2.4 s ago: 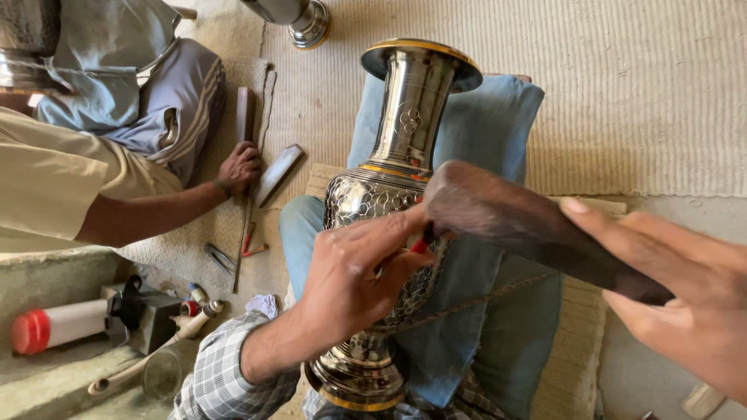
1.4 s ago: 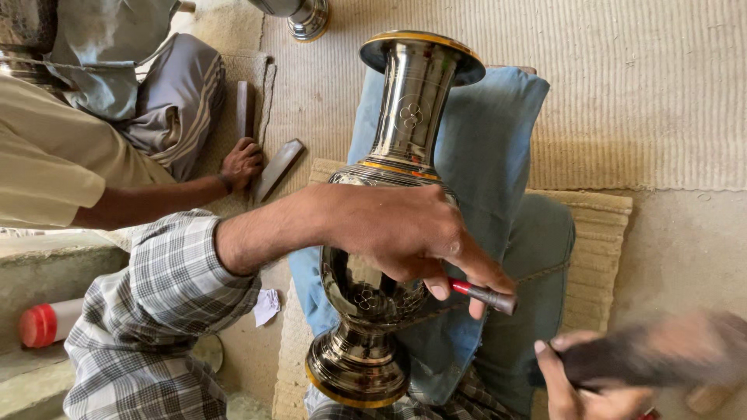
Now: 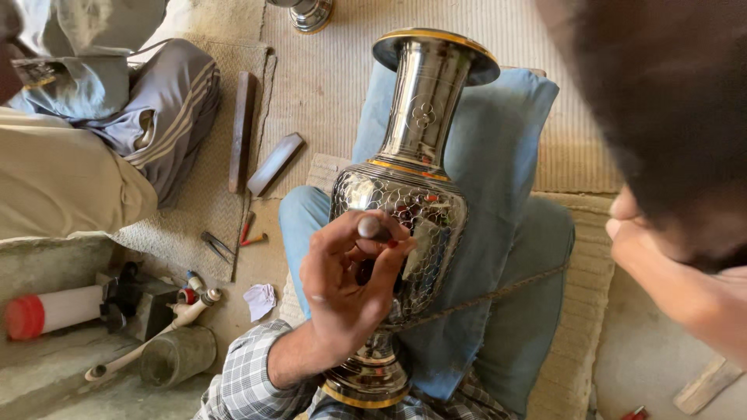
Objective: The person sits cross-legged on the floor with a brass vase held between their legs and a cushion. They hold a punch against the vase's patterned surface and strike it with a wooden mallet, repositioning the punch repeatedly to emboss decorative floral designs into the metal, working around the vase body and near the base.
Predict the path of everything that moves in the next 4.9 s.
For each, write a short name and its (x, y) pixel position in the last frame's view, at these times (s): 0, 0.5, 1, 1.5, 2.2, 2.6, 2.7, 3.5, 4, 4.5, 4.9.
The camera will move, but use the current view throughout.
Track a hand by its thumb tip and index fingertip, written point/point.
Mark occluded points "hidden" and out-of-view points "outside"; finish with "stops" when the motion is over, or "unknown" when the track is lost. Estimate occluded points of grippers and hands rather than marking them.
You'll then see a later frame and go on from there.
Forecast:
dark wooden mallet: (665, 117) (546, 213) (625, 254) (589, 318) (592, 275) (538, 198) (572, 165) (630, 165) (648, 265) (570, 315) (577, 317)
metal punch with red band: (379, 233) (442, 237) (480, 256) (484, 283) (470, 248) (395, 220) (385, 222) (449, 225) (484, 254) (485, 280) (488, 278)
left hand: (400, 244)/(368, 211) (432, 254)/(459, 210) (457, 272)/(507, 237) (455, 292)/(520, 282) (453, 259)/(502, 230) (409, 227)/(390, 195) (407, 230)/(381, 203) (432, 243)/(464, 199) (458, 273)/(515, 241) (461, 292)/(525, 278) (458, 283)/(520, 280)
right hand: (604, 205)/(600, 175) (610, 276)/(596, 185) (571, 311)/(601, 267) (539, 342)/(586, 315) (572, 312)/(627, 274) (602, 254)/(612, 179) (612, 245)/(633, 170) (619, 255)/(633, 216) (567, 312)/(626, 262) (549, 326)/(584, 313) (527, 338)/(566, 323)

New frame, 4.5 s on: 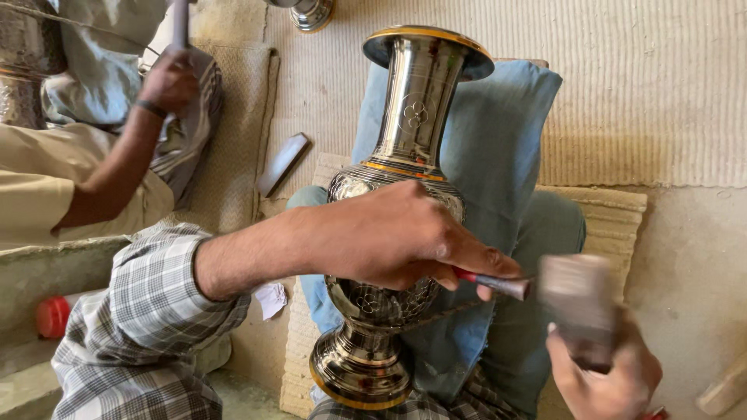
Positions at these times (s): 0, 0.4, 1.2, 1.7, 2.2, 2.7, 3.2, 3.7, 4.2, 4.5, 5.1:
dark wooden mallet: (581, 313) (589, 315) (564, 241) (502, 232) (511, 246) (514, 242) (597, 191) (597, 268) (596, 274) (584, 245) (680, 269)
metal punch with red band: (487, 280) (491, 278) (395, 213) hidden hidden hidden (445, 217) (483, 248) (485, 245) (467, 223) (486, 245)
left hand: (462, 292)/(527, 279) (461, 283)/(524, 280) (406, 230)/(392, 182) (399, 241)/(386, 228) (398, 248)/(358, 230) (398, 240)/(377, 237) (439, 233)/(454, 192) (459, 262)/(518, 229) (456, 266)/(507, 229) (447, 244)/(481, 203) (460, 261)/(518, 226)
right hand: (560, 324)/(595, 311) (538, 337)/(578, 321) (580, 281)/(620, 243) (659, 279)/(561, 220) (650, 278)/(523, 210) (654, 267)/(549, 226) (638, 261)/(666, 164) (569, 314)/(594, 279) (556, 315)/(579, 299) (568, 302)/(613, 238) (588, 302)/(656, 277)

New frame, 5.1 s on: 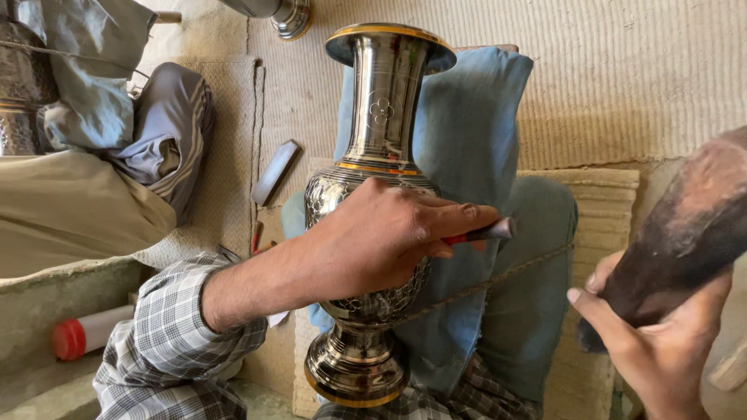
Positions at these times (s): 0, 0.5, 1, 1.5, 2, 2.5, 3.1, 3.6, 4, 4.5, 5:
dark wooden mallet: (675, 243) (633, 308) (679, 317) (706, 343) (602, 285) (567, 321) (592, 331) (563, 311) (573, 266) (516, 236) (591, 223)
metal punch with red band: (472, 234) (389, 196) (455, 235) (453, 237) (482, 262) (482, 299) (483, 280) (479, 282) (458, 248) (393, 257) (431, 234)
left hand: (448, 252)/(500, 213) (393, 224)/(401, 182) (446, 254)/(474, 205) (445, 258)/(468, 209) (446, 278)/(511, 252) (458, 307)/(525, 310) (458, 292)/(521, 278) (464, 293)/(522, 287) (421, 255)/(469, 220) (404, 254)/(403, 238) (416, 255)/(431, 217)
right hand: (584, 284)/(651, 253) (528, 319)/(558, 291) (551, 355)/(637, 297) (599, 327)/(646, 311) (547, 337)/(588, 300) (520, 344)/(551, 337) (536, 337)/(619, 326) (541, 333)/(587, 319) (576, 309)/(639, 255) (625, 285)/(561, 194) (627, 286)/(659, 209)

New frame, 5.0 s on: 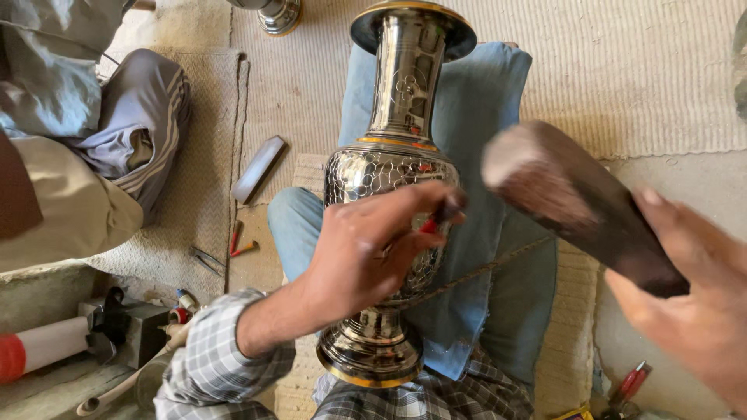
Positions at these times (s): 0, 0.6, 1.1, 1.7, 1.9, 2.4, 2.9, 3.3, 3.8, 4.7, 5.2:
dark wooden mallet: (581, 208) (563, 286) (632, 365) (643, 383) (607, 360) (550, 260) (534, 203) (542, 231) (667, 361) (561, 337) (617, 373)
metal punch with red band: (439, 218) (475, 259) (476, 297) (480, 296) (481, 295) (464, 243) (407, 226) (418, 226) (472, 250) (482, 285) (476, 292)
left hand: (423, 240)/(441, 200) (452, 274)/(503, 247) (450, 300)/(507, 311) (448, 299)/(512, 304) (456, 300)/(512, 308) (441, 255)/(484, 218) (405, 238)/(411, 206) (420, 238)/(415, 200) (450, 269)/(503, 236) (459, 289)/(513, 297) (446, 297)/(511, 307)
right hand: (612, 265)/(644, 190) (559, 326)/(599, 289) (537, 344)/(595, 328) (555, 343)/(621, 334) (538, 343)/(595, 324) (567, 303)/(599, 252) (611, 252)/(594, 156) (610, 280)/(607, 208) (599, 342)/(698, 332) (515, 340)/(553, 330) (542, 346)/(613, 335)

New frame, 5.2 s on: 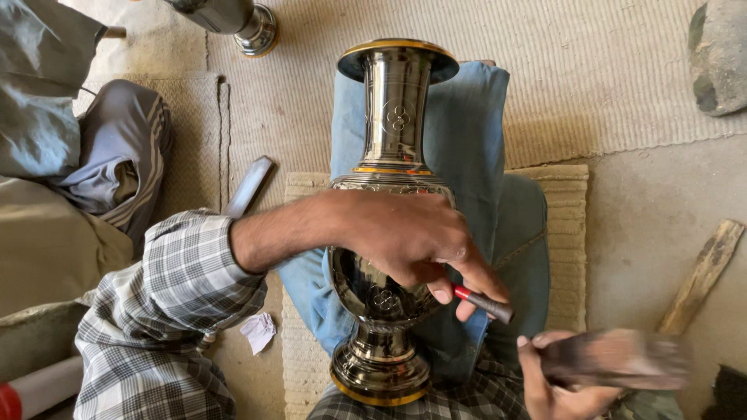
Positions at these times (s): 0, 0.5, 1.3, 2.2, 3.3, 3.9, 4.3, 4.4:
dark wooden mallet: (613, 360) (679, 315) (487, 223) (690, 207) (454, 213) (463, 157) (507, 192) (530, 159)
metal punch with red band: (477, 300) (476, 260) hidden (453, 233) hidden (358, 234) (406, 222) (414, 219)
left hand: (449, 308)/(512, 312) (442, 275)/(495, 238) (402, 250)/(400, 241) (427, 246)/(474, 205) (388, 257)/(349, 238) (385, 243)/(351, 223) (413, 233)/(406, 206) (410, 242)/(408, 208)
right hand: (542, 341)/(606, 324) (606, 307)/(738, 289) (612, 263)/(517, 191) (604, 266)/(626, 235) (614, 234)/(486, 177) (604, 225)/(536, 120) (605, 234)/(529, 153) (600, 227)/(550, 136)

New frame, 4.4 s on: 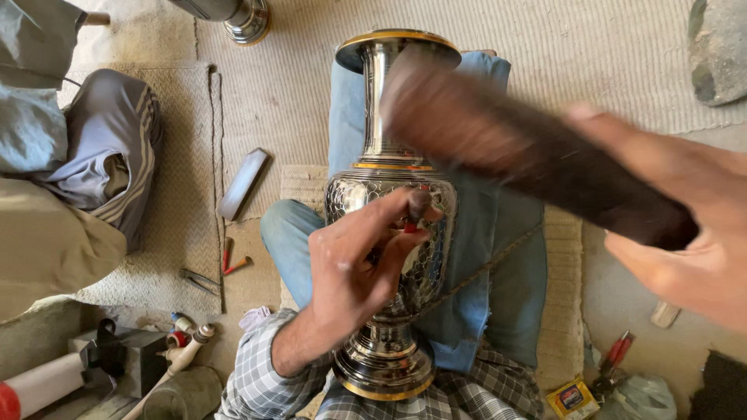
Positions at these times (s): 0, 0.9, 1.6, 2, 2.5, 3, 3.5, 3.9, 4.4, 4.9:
dark wooden mallet: (531, 152) (654, 252) (611, 326) (629, 287) (647, 320) (554, 221) (519, 129) (473, 182) (442, 113) (511, 187)
metal punch with red band: (414, 213) (467, 245) (433, 188) (473, 225) (477, 257) (447, 216) (384, 213) (376, 232) (360, 230) (406, 216)
left hand: (410, 236)/(409, 203) (441, 262)/(491, 227) (439, 203)/(458, 171) (452, 244)/(495, 209) (442, 262)/(501, 248) (434, 226)/(463, 184) (398, 224)/(381, 189) (389, 231)/(361, 220) (389, 235)/(348, 217) (413, 222)/(409, 190)
right hand: (599, 220)/(552, 129) (577, 287)/(629, 248) (497, 318)/(604, 293) (526, 308)/(545, 299) (568, 319)/(602, 305) (593, 269)/(605, 209) (612, 199)/(572, 115) (620, 217)/(511, 167) (584, 191)/(546, 83) (625, 219)/(537, 153)

